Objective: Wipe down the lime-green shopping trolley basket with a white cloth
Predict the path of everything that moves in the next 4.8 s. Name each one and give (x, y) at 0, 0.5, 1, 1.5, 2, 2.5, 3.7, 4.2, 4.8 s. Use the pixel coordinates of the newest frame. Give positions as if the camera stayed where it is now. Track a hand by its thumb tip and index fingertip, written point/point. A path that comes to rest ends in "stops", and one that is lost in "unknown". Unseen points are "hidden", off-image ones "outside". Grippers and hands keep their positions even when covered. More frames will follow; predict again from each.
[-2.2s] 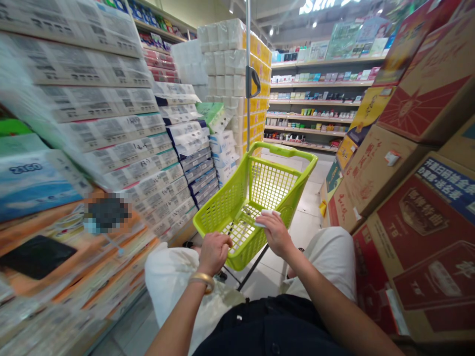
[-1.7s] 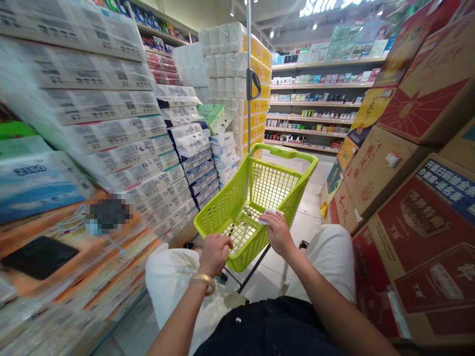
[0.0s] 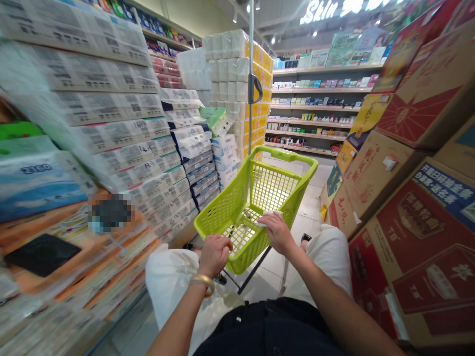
white cloth: (269, 217) (261, 224) (255, 228) (269, 218) (261, 226) (263, 229) (277, 221) (273, 223) (276, 221)
left hand: (225, 248)/(231, 253) (226, 242)/(229, 247) (248, 242)/(242, 239) (241, 250)/(235, 252) (239, 253)/(234, 255) stops
right hand: (265, 228)/(253, 225) (258, 234)/(245, 231) (252, 240)/(240, 236) (269, 229)/(257, 223) (259, 236)/(245, 230) (263, 240)/(249, 234) (272, 234)/(260, 226) stops

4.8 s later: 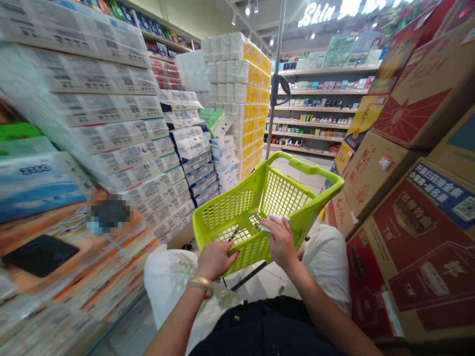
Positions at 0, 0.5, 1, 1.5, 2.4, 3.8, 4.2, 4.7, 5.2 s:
white cloth: (274, 221) (282, 217) (280, 218) (271, 222) (266, 226) (266, 227) (270, 224) (267, 228) (270, 222)
left hand: (236, 252)/(231, 254) (236, 252)/(230, 256) (235, 252)/(231, 255) (236, 252)/(231, 254) (237, 253)/(232, 256) (239, 254)/(234, 256) (240, 254)/(234, 257) (240, 254)/(235, 257) (240, 245)/(242, 223)
right hand: (270, 232)/(258, 225) (275, 228)/(264, 221) (272, 232)/(260, 224) (267, 237)/(254, 229) (262, 239)/(249, 232) (264, 238)/(251, 232) (266, 236)/(254, 230) (266, 238)/(252, 231) (267, 235)/(255, 228)

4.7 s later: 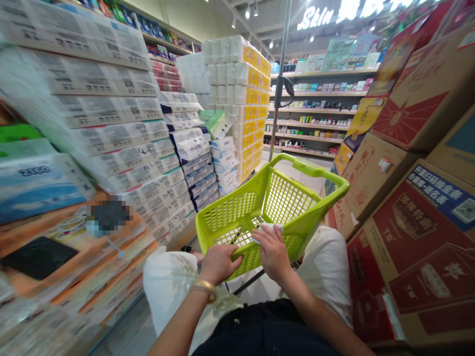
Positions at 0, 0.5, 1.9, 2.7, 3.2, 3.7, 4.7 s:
lime-green shopping trolley: (265, 214) (263, 214) (256, 218) stops
white cloth: (268, 229) (271, 224) (298, 212) (307, 210) (302, 211) (303, 211) (308, 209)
left hand: (241, 256)/(236, 259) (241, 247)/(242, 224) (249, 255)/(252, 233) stops
right hand: (266, 240)/(253, 233) (268, 236)/(255, 229) (289, 223)/(278, 215) (297, 220)/(285, 211) (292, 222)/(280, 214) (292, 221)/(281, 213) (297, 220)/(285, 211)

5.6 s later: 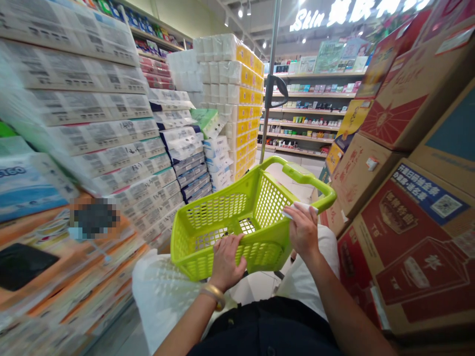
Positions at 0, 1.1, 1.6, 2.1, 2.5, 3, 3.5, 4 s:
lime-green shopping trolley: (248, 219) (254, 214) (254, 209) (254, 209) (256, 208) (260, 208) (265, 202) (263, 203)
white cloth: (301, 210) (327, 200) (318, 204) (320, 206) (320, 213) (317, 218) (315, 209) (299, 217)
left hand: (241, 257)/(245, 236) (226, 231)/(231, 224) (264, 231)/(271, 210) (299, 241)/(303, 211) (297, 244)/(302, 220) (293, 240)/(299, 221) (284, 229)/(281, 217) (276, 236)/(266, 222)
right hand: (293, 219)/(281, 212) (326, 207)/(315, 198) (313, 211)/(301, 205) (314, 215)/(302, 209) (318, 223)/(303, 218) (316, 225)/(303, 220) (313, 217)/(301, 213) (296, 231)/(281, 225)

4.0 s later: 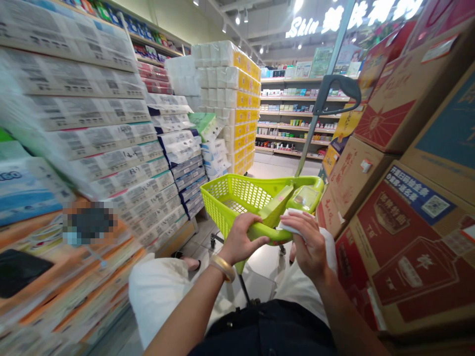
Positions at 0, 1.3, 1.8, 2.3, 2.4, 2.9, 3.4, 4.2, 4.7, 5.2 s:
lime-green shopping trolley: (260, 206) (243, 208) (240, 210) (239, 211) (239, 211) (239, 212) (236, 207) (230, 209) stops
white cloth: (294, 219) (275, 226) (268, 223) (280, 221) (280, 221) (277, 217) (268, 209) (245, 206) (260, 200) (268, 211)
left hand: (272, 238)/(263, 224) (236, 229)/(246, 224) (275, 285)/(292, 263) (259, 256)/(259, 227) (258, 256)/(261, 228) (249, 256)/(258, 238) (256, 233)/(258, 225) (257, 239)/(246, 235) (257, 240)/(246, 237) (252, 240)/(243, 237)
right hand: (292, 233)/(277, 227) (277, 241)/(263, 234) (275, 246)/(260, 238) (279, 240)/(266, 232) (280, 238)/(267, 231) (279, 232)/(266, 226) (273, 219)/(258, 214) (253, 202)/(243, 212) (265, 203)/(250, 204) (270, 226)/(257, 218)

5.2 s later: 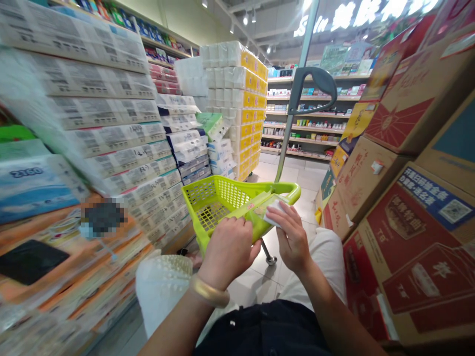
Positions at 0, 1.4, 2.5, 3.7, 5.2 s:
white cloth: (275, 211) (277, 207) (256, 209) (253, 204) (266, 207)
left hand: (259, 239)/(249, 236) (248, 236)/(237, 232) (246, 233)/(238, 226) (246, 233)/(237, 228) (245, 233)/(236, 229)
right hand: (277, 226)/(263, 217) (275, 220)/(265, 210) (261, 217)/(246, 211) (262, 206)/(247, 202) (268, 219)/(254, 212)

